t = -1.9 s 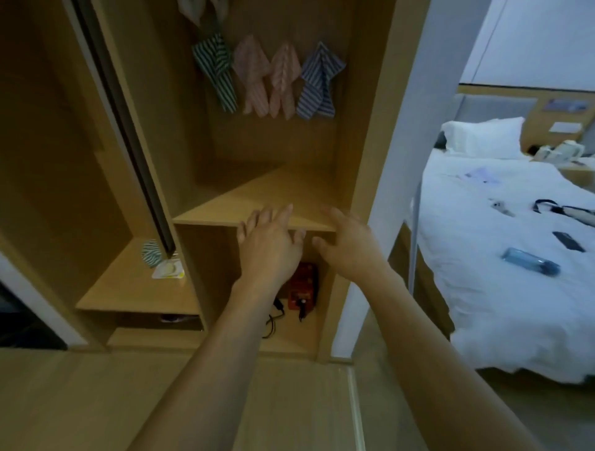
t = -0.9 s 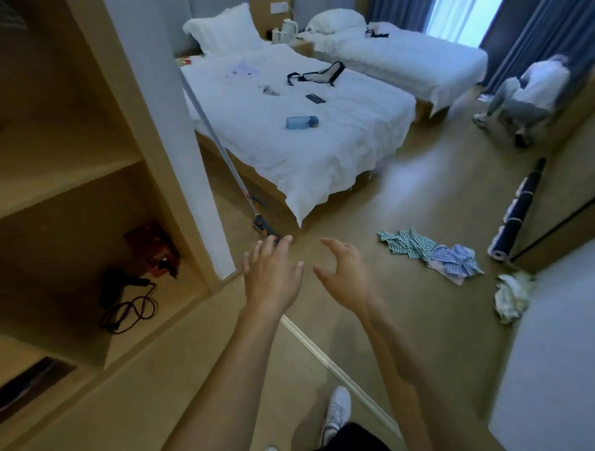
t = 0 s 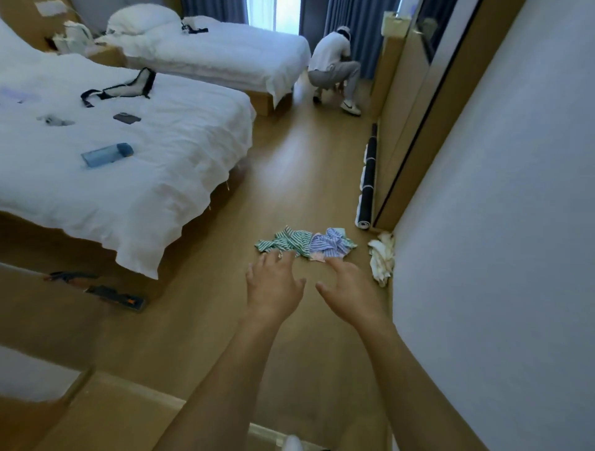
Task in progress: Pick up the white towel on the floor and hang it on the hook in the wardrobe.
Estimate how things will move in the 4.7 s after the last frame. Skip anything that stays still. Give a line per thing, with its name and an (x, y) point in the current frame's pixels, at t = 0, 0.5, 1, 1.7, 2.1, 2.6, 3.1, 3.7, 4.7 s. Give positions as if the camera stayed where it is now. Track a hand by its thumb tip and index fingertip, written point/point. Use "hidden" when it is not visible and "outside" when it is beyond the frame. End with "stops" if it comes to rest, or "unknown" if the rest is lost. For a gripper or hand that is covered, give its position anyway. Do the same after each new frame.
white towel with yellow trim and dark lettering: (387, 243) (387, 243) (387, 243) (387, 243) (387, 243) (387, 243) (391, 243) (387, 211) (353, 97)
left hand: (304, 273)/(292, 246) (367, 235)/(361, 214) (376, 185)/(374, 179) (378, 173)/(374, 168) (380, 192)/(374, 190) (369, 232)/(366, 228) (365, 237)/(363, 233) (380, 189)/(381, 183) (364, 56)/(360, 60)
right hand: (316, 280)/(326, 253) (378, 242)/(390, 228) (391, 192)/(402, 187) (393, 181)/(395, 182) (393, 201)/(394, 203) (383, 239)/(383, 239) (382, 246)/(387, 244) (395, 193)/(391, 191) (373, 59)/(371, 59)

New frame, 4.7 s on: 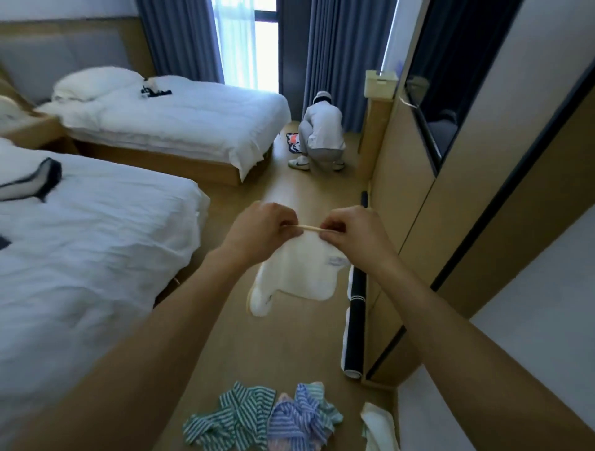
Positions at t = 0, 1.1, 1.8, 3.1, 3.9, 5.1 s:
white towel with yellow trim and dark lettering: (297, 268) outside hidden hidden hidden hidden
left hand: (300, 227)/(294, 231) outside unknown
right hand: (321, 232)/(317, 232) outside unknown

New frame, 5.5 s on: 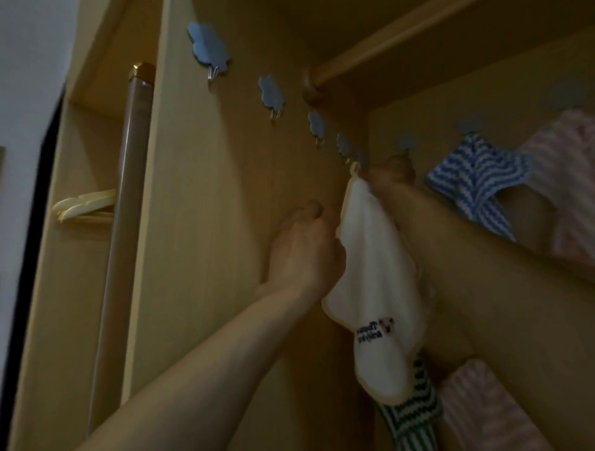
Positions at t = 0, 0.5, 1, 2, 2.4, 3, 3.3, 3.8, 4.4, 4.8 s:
white towel with yellow trim and dark lettering: (377, 284) (376, 263) (374, 265) (353, 271) (298, 284) (280, 387) (280, 387) (280, 387) hidden hidden
left hand: (334, 234)/(334, 223) (332, 231)/(335, 214) (329, 236)/(334, 225) (331, 263)/(325, 237) (313, 358)/(314, 298) unknown
right hand: (359, 166)/(368, 168) (354, 150)/(365, 151) (348, 155)/(364, 154) (364, 235)/(376, 197) (359, 361)/(380, 295) unknown

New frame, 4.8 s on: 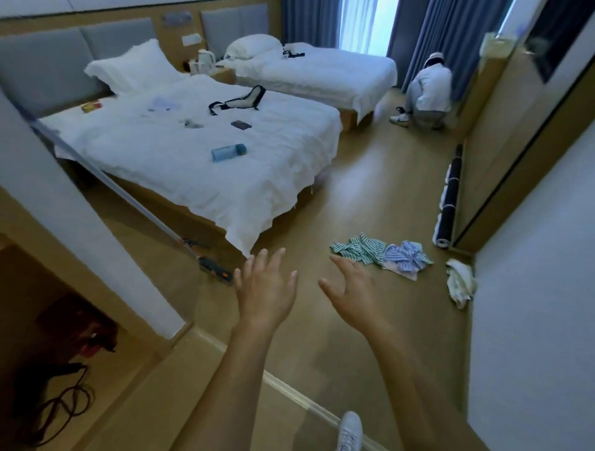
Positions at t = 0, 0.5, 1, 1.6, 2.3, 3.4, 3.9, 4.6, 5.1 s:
white towel with yellow trim and orange emblem: (461, 274) (461, 274) (461, 274) (461, 274) (461, 274) (461, 272) (466, 255) (476, 173) (446, 110)
left hand: (294, 266)/(281, 243) (423, 226)/(412, 208) (479, 213)/(472, 201) (479, 185)/(474, 181) (483, 208)/(478, 204) (451, 259)/(449, 254) (461, 243)/(460, 237) (477, 152)/(473, 154) (458, 78)/(455, 81)
right hand: (319, 277)/(331, 253) (443, 239)/(451, 225) (501, 223)/(514, 218) (499, 191)/(509, 191) (488, 223)/(491, 228) (462, 272)/(467, 275) (472, 251)/(472, 249) (477, 153)/(477, 153) (473, 90)/(472, 89)

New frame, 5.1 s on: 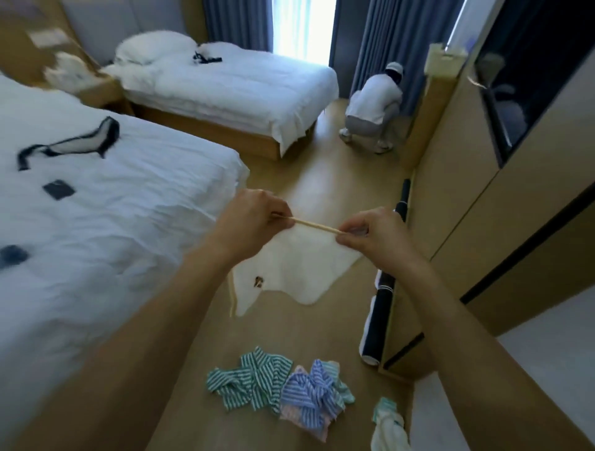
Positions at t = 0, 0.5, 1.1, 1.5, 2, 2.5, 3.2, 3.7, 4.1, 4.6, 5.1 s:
white towel with yellow trim and orange emblem: (293, 265) (169, 269) outside hidden hidden hidden hidden hidden hidden hidden hidden
left hand: (294, 218)/(290, 219) (127, 213)/(122, 217) outside unknown
right hand: (336, 238)/(334, 234) (238, 204)/(239, 208) outside unknown

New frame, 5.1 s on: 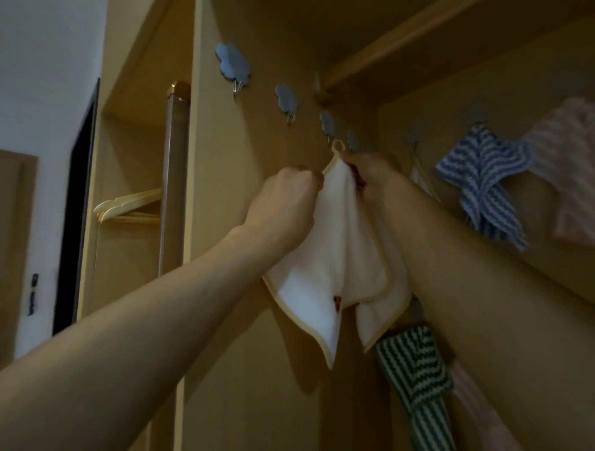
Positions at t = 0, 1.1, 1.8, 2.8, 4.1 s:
white towel with yellow trim and orange emblem: (330, 251) (331, 255) (277, 247) hidden hidden
left hand: (293, 194)/(314, 185) (289, 197)/(311, 189) (298, 288)/(301, 254) unknown
right hand: (336, 157)/(342, 161) (337, 181)/(342, 179) (349, 279)/(371, 242) unknown

